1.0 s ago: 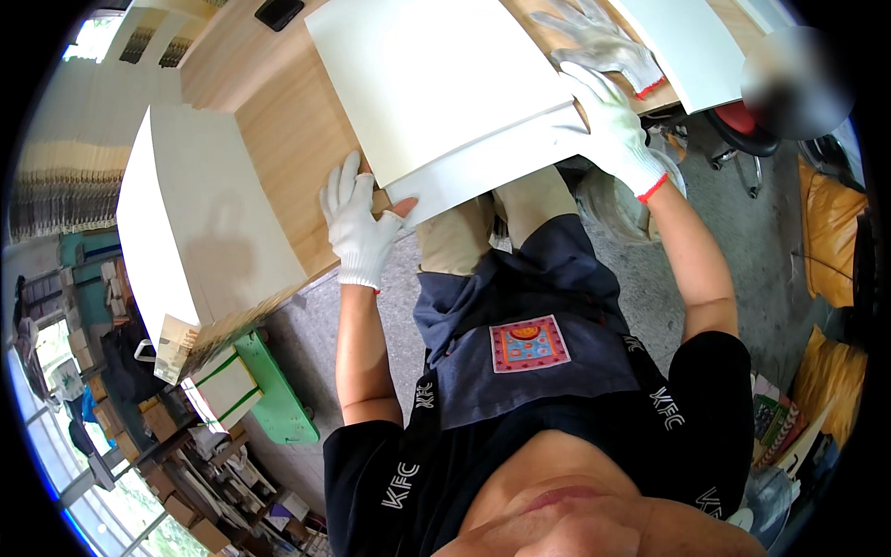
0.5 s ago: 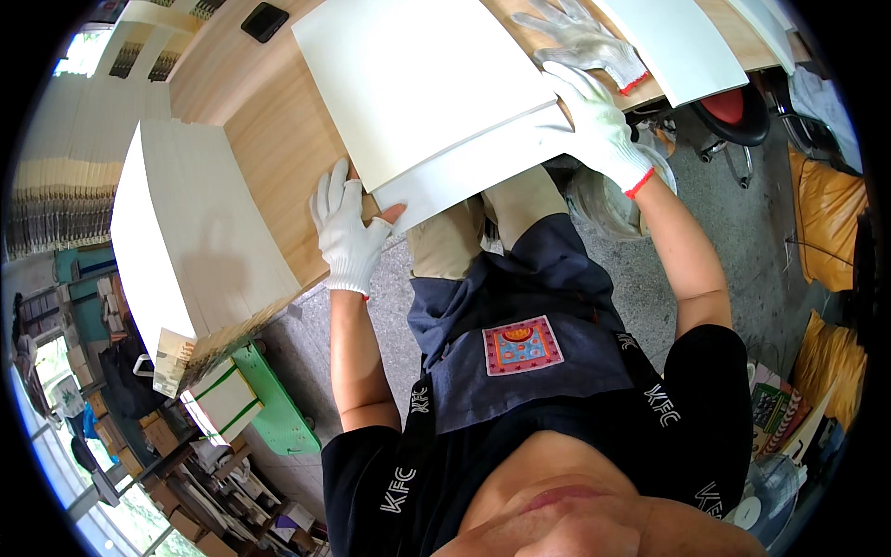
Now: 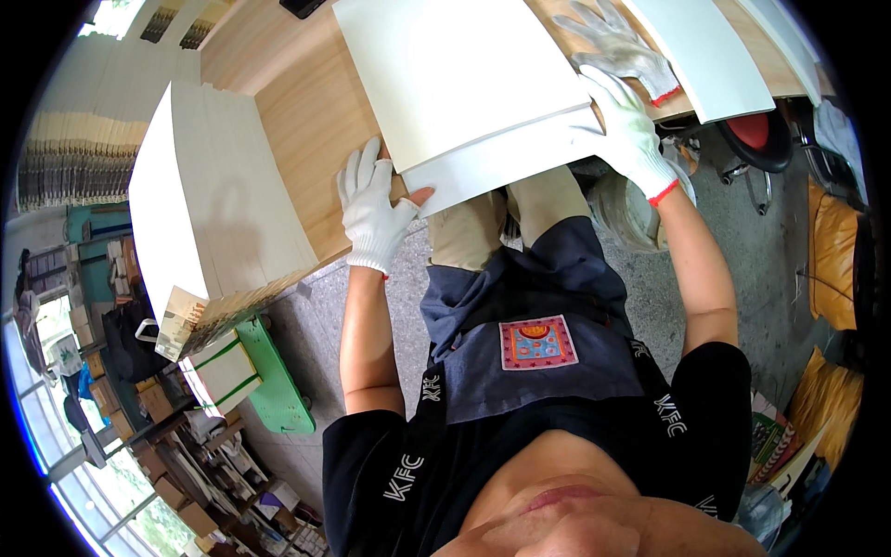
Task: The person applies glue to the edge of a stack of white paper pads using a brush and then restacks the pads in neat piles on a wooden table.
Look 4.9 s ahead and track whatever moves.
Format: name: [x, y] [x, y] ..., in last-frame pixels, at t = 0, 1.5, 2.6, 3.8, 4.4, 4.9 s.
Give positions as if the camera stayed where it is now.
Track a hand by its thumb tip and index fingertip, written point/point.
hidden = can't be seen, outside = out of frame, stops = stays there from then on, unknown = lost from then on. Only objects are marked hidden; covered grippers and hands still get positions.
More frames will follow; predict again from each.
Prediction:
white paper pad stack with printed binding strip: [457, 72] [451, 51] [447, 52] [457, 57] [476, 50] [455, 40]
spare soiled work glove with red cuff: [621, 50] [621, 50] [570, 90] [550, 108] [404, 164] [563, 96]
left hand: [423, 191]/[390, 155] [436, 133]/[409, 133] [434, 118]/[486, 88] [433, 119]/[482, 87] [496, 106]/[497, 90] [432, 115]/[478, 93]
right hand: [570, 129]/[584, 76] [526, 90]/[548, 80] [592, 92]/[570, 68] [593, 112]/[573, 90] [433, 161]/[420, 151] [581, 108]/[581, 91]

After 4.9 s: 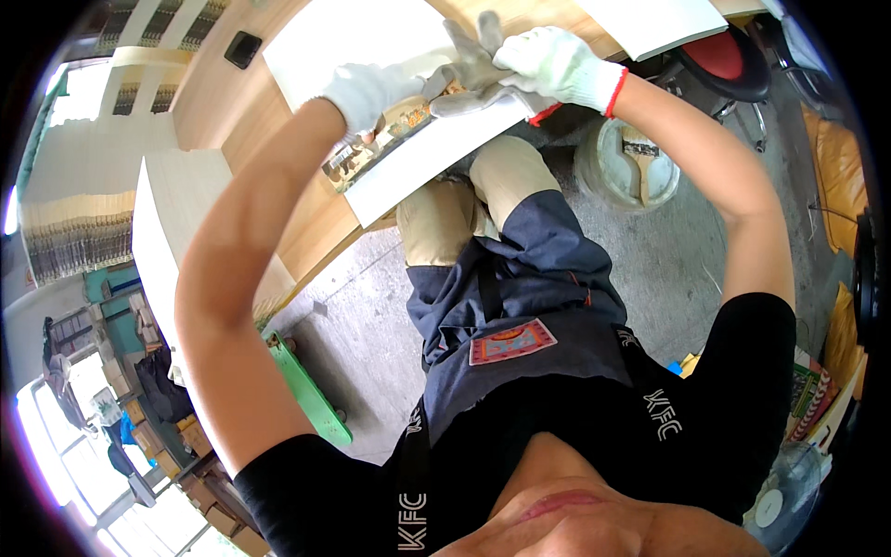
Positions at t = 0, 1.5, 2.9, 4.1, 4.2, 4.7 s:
white paper pad stack with printed binding strip: [369, 53] [281, 151] [161, 320] [203, 257] stops
spare soiled work glove with red cuff: [482, 75] outside stops
plain white paper pad stack: [657, 19] [657, 19] [657, 19] outside outside outside
left hand: [364, 129]/[406, 95] [278, 182]/[285, 169] [178, 356]/[186, 347] outside outside outside
right hand: [512, 81]/[507, 64] [416, 23]/[408, 31] [178, 233]/[195, 216] [572, 170]/[571, 184] [576, 165]/[576, 181] [704, 1]/outside

